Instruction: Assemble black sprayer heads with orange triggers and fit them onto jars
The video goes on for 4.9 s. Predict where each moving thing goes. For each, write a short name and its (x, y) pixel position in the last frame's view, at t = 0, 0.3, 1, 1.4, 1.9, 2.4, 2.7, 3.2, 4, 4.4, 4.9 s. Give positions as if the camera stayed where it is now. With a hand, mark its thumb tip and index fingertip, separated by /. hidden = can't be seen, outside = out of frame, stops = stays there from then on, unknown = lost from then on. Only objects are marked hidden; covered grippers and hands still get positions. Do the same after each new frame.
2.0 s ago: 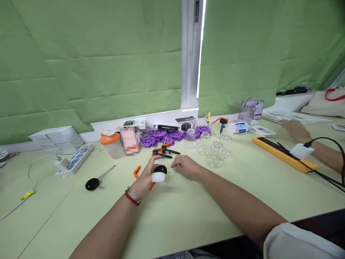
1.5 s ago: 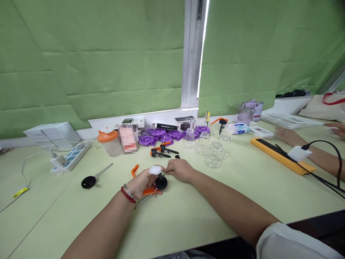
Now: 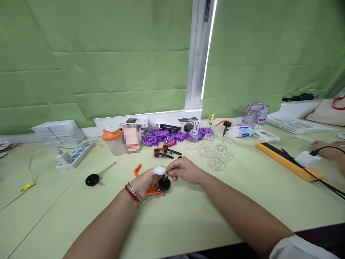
right hand: (167, 174)/(166, 174) (167, 177)/(166, 176) (165, 182)/(167, 177) stops

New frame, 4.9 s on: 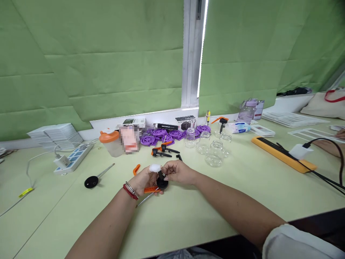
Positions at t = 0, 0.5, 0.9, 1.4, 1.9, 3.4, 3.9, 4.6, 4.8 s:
black sprayer head with orange trigger: (162, 182) (162, 182) (162, 183) (162, 183) (161, 183) (137, 154) (141, 154) stops
black sprayer head with metal rod: (92, 182) (92, 182) (92, 182) (92, 182) (92, 182) (92, 182) (93, 184) (123, 169) (123, 173)
orange trigger lever: (136, 169) (136, 169) (136, 169) (136, 169) (136, 169) (136, 169) (136, 169) (163, 166) (174, 163)
left hand: (162, 166)/(169, 173) (162, 166)/(168, 173) (162, 166)/(168, 174) (162, 166)/(169, 174) (162, 166)/(168, 174) (118, 159)/(115, 157) (116, 171)/(116, 171) (124, 171)/(119, 171) (123, 175)/(120, 173)
right hand: (163, 182)/(166, 175) (163, 181)/(165, 174) (163, 181)/(165, 175) (163, 181)/(165, 175) (163, 180)/(165, 174) (152, 159)/(150, 160) (144, 164)/(148, 163) (165, 169)/(167, 171) (176, 166)/(175, 167)

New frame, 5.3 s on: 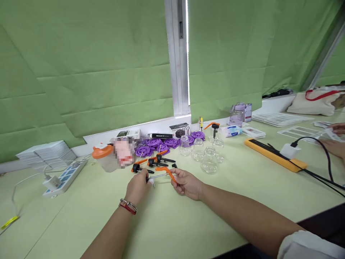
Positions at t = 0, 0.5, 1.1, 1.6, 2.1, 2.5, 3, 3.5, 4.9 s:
black sprayer head with metal rod: (148, 178) (148, 179) (148, 177) (154, 181) (155, 184) (143, 179) (135, 176) (139, 177) (160, 187)
orange trigger lever: (168, 172) (168, 169) (169, 169) (165, 175) (162, 181) (150, 171) (142, 167) (144, 169) (158, 183)
left hand: (149, 180)/(147, 179) (151, 179)/(148, 178) (157, 176)/(153, 173) (165, 183)/(161, 172) (166, 186)/(163, 176) (144, 168)/(147, 167) (135, 166)/(138, 165) (137, 167)/(141, 167) (160, 174)/(162, 177)
right hand: (172, 177)/(169, 174) (173, 175)/(167, 167) (173, 174)/(168, 169) (173, 180)/(166, 176) (171, 183)/(164, 180) (170, 176)/(168, 178) (158, 189)/(153, 188) (152, 202)/(153, 204) (159, 174)/(157, 173)

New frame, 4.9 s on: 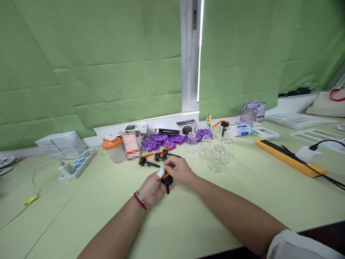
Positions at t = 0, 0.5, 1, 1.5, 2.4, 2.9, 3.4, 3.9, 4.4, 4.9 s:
black sprayer head with metal rod: (168, 181) (164, 178) (170, 186) (157, 173) (152, 168) (152, 169) (153, 165) (152, 164) (153, 163) (157, 167)
orange trigger lever: (165, 176) (160, 175) (158, 170) (156, 165) (152, 162) (153, 163) (153, 159) (152, 159) (152, 158) hidden
black nozzle tube: (182, 163) (182, 163) (182, 163) (182, 161) (169, 172) (168, 172) (168, 170) (168, 171) (166, 171) (169, 176)
left hand: (167, 169)/(169, 171) (162, 166)/(167, 167) (171, 180)/(172, 169) (161, 169)/(158, 164) (161, 171)/(156, 163) (161, 173)/(156, 164) (161, 169)/(151, 157) (159, 171)/(151, 155) (159, 170)/(153, 153) unknown
right hand: (166, 168)/(164, 167) (163, 186)/(159, 177) (165, 183)/(159, 180) (182, 164)/(184, 164) (168, 174)/(169, 174) (169, 174)/(169, 174) (168, 173)/(161, 170) (165, 174)/(159, 170) (163, 175)/(157, 168) (163, 174)/(160, 172)

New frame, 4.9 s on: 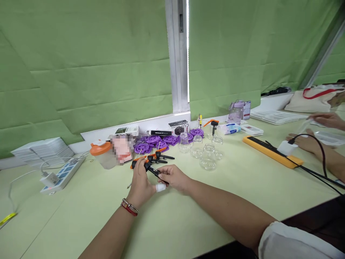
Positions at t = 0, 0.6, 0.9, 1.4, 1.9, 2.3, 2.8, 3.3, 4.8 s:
black sprayer head with metal rod: (149, 171) (155, 175) (156, 175) (157, 176) (155, 187) stops
black nozzle tube: (161, 178) (163, 186) (163, 186) (162, 186) (159, 184) (156, 183) (153, 181) stops
right hand: (156, 177)/(153, 175) (155, 180)/(156, 176) (155, 180)/(158, 171) (156, 180)/(158, 171) (168, 168)/(165, 166) (167, 174)/(167, 175) (156, 177)/(156, 176) (155, 183)/(156, 180) (155, 183)/(156, 181)

